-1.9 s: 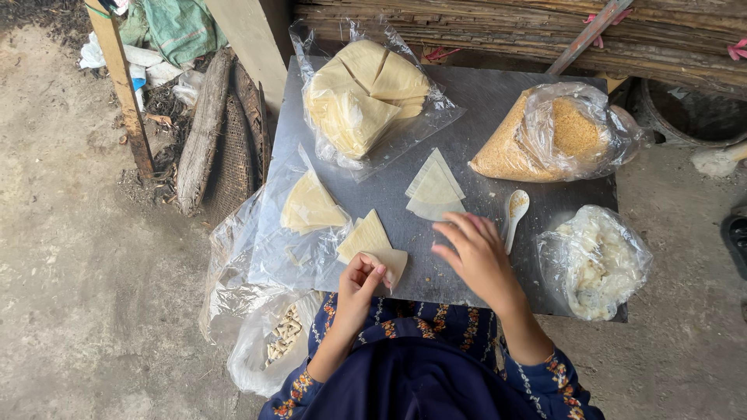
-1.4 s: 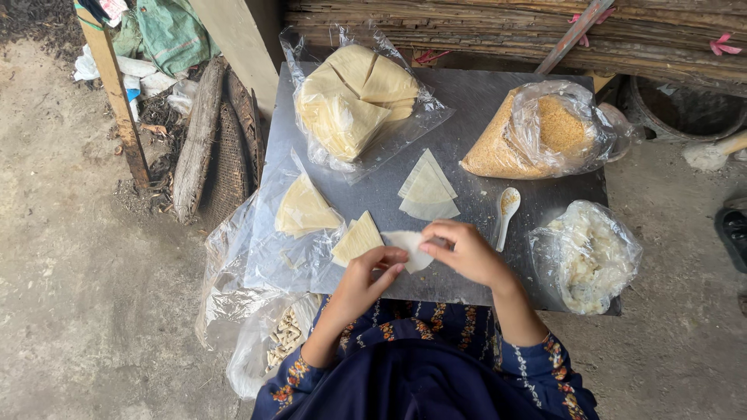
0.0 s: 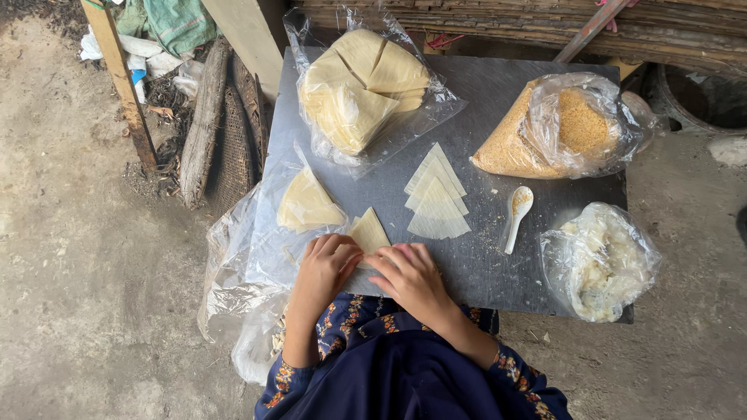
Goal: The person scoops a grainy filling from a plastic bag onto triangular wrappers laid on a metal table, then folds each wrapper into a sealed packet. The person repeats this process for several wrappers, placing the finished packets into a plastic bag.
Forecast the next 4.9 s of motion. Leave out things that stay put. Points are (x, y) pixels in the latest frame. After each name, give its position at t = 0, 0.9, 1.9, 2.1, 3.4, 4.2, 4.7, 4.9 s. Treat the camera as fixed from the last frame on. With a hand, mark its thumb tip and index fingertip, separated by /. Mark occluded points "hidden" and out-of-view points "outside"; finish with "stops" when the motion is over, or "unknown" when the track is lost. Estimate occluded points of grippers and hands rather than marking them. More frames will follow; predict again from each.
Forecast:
thin triangular pastry wrapper: (369, 237) (440, 226) stops
thin triangular pastry wrapper: hidden (373, 242) (433, 239) stops
thin triangular pastry wrapper: hidden hidden (379, 236) (373, 238) (423, 264) (432, 254) stops
thin triangular pastry wrapper: hidden hidden hidden hidden (372, 242) (461, 223) (425, 279) (428, 276)
left hand: (358, 260)/(358, 252) (359, 259)/(360, 248) (371, 258)/(369, 252) (391, 277)/(389, 268) (359, 256)/(357, 248) (360, 256)/(357, 231) (401, 301)/(403, 276) (409, 304)/(413, 287)
right hand: (373, 279)/(370, 258) (449, 247)/(452, 240) (423, 279)/(429, 249) (400, 283)/(402, 254) (400, 281)/(404, 253) (445, 246)/(449, 242) (437, 305)/(439, 297) (437, 305)/(439, 298)

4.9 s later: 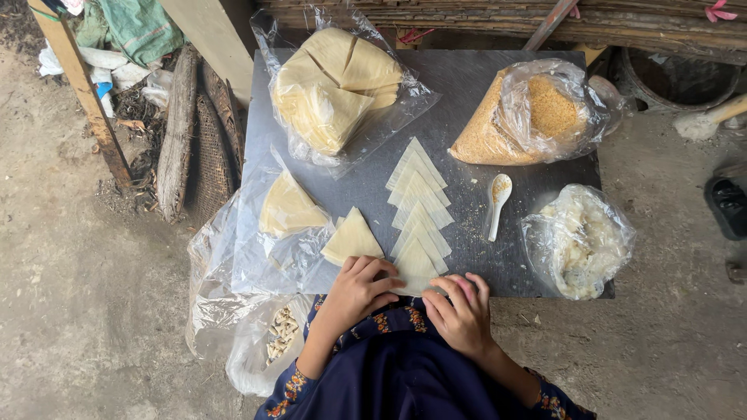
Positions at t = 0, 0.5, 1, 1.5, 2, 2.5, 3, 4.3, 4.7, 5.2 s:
left hand: (398, 301)/(400, 284) (410, 301)/(411, 289) (414, 288)/(416, 275) (414, 284)/(416, 272) (414, 281)/(401, 237) (413, 282)/(400, 238) (412, 283)/(405, 244) (403, 272)/(399, 251) stops
right hand: (426, 300)/(427, 293) (517, 283)/(517, 273) (583, 285)/(577, 254) (597, 290)/(587, 271) (450, 269)/(417, 247) (462, 257)/(415, 240) (471, 254)/(429, 230) (473, 226)/(428, 204) (453, 274)/(411, 262) (465, 224)/(422, 207)

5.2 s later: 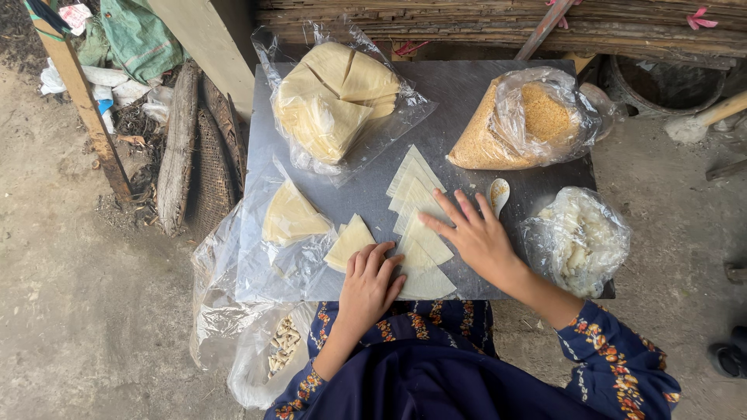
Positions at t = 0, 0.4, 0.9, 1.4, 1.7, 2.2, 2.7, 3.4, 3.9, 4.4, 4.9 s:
left hand: (404, 276)/(399, 256) (404, 270)/(397, 237) (404, 253)/(400, 229) (399, 245)/(401, 234) (394, 244)/(400, 234) (397, 242)/(401, 233) (400, 243)/(399, 233) (391, 221)/(399, 192) stops
right hand: (464, 227)/(421, 212) (440, 232)/(411, 208) (453, 235)/(411, 219) (451, 221)/(411, 203) (456, 203)/(420, 176) (447, 203)/(411, 182) (443, 199)/(422, 172) (437, 191)/(409, 163) (444, 193)/(409, 168) (432, 173)/(411, 143) (427, 179)/(402, 153)

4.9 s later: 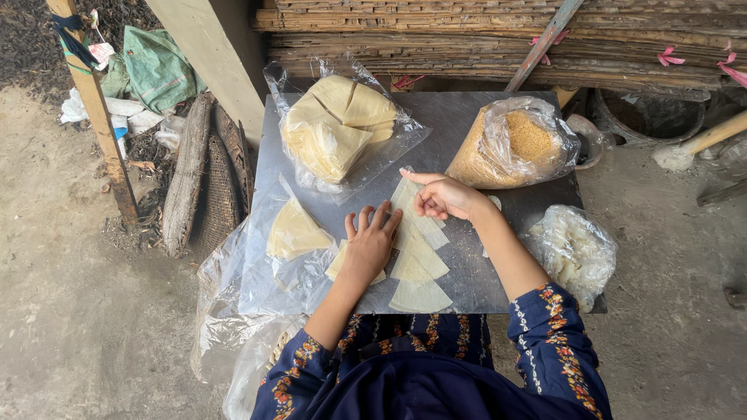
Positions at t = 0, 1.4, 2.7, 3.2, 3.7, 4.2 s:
white plastic spoon: (495, 205) (496, 218) (560, 162) (436, 295) (459, 281) (481, 256)
left hand: (392, 234)/(398, 211) (394, 319)/(404, 299) (401, 309)/(400, 304) (403, 312)/(405, 304) (408, 311)/(410, 300) (416, 318)/(422, 302)
right hand: (425, 195)/(402, 171) (499, 239)/(505, 223) (589, 170)/(576, 165) (468, 298)/(459, 292) (481, 295)/(479, 289) (468, 298)/(477, 283)

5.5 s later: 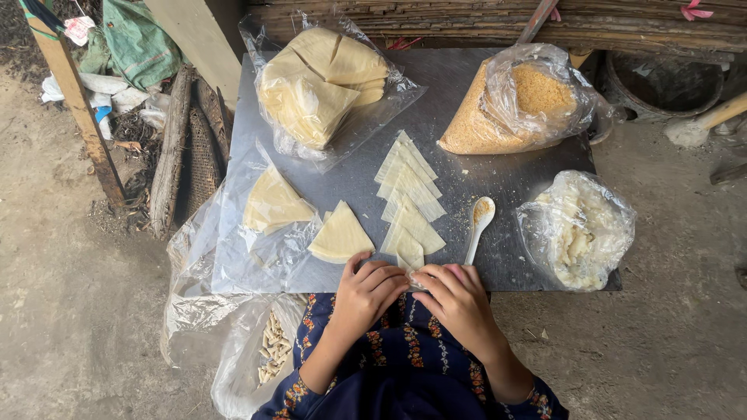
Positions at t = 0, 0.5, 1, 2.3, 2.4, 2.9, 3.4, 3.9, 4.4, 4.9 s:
white plastic spoon: (479, 224) (479, 224) (479, 224) (479, 224) (479, 224) (479, 224) (479, 224) (479, 224) (488, 215) (556, 200)
thin triangular pastry wrapper: (411, 260) (406, 262) (406, 261) (403, 260) (404, 259) (401, 253) (403, 244) (404, 246) (299, 331) hidden
left hand: (405, 288)/(404, 280) (402, 278)/(398, 268) (403, 286)/(397, 276) (400, 270)/(397, 253) (400, 270)/(397, 252) (398, 265)/(395, 248) (400, 262)/(397, 237) (399, 257)/(396, 240) (294, 340)/(296, 334) (290, 324)/(280, 342)
right hand: (414, 295)/(416, 272) (410, 277)/(414, 268) (409, 281)/(409, 269) (406, 268)/(409, 251) (406, 267)/(410, 250) (408, 258)/(407, 245) (410, 251)/(413, 230) (455, 259)/(468, 238) (495, 251)/(494, 242) (614, 232)/(605, 215)

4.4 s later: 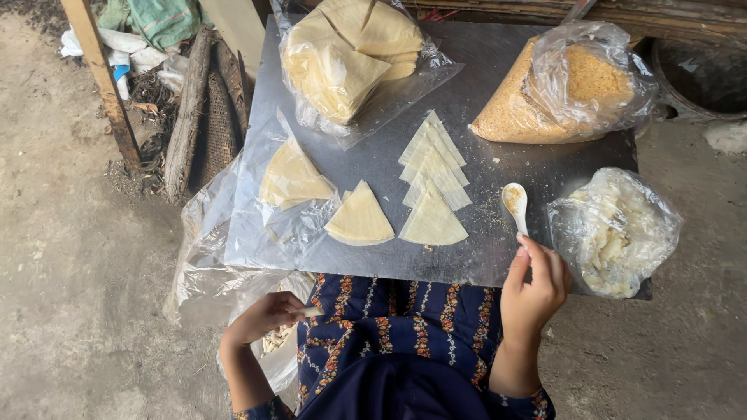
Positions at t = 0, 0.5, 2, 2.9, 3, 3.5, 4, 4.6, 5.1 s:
white plastic spoon: (517, 209) (598, 200) (639, 102) (469, 222) (468, 223) (471, 223) (472, 223) (477, 220) (510, 210)
thin triangular pastry wrapper: (432, 223) (432, 223) (432, 223) (432, 223) (432, 223) (432, 223) (432, 223) (432, 223) (452, 222)
left hand: (303, 321)/(305, 315) (299, 303)/(287, 320) (410, 279)/(417, 267) (422, 235)/(421, 228) (423, 234)/(422, 228) (421, 235)/(420, 229) (422, 234)/(421, 227) (425, 235)/(425, 223) (433, 244)/(445, 219)
right hand: (523, 249)/(523, 238) (666, 239)/(658, 220) (699, 120)/(685, 110) (517, 229)/(509, 220) (515, 229)/(508, 222) (521, 234)/(514, 224) (519, 234)/(514, 226) (526, 233)/(521, 224) (544, 238)/(558, 219)

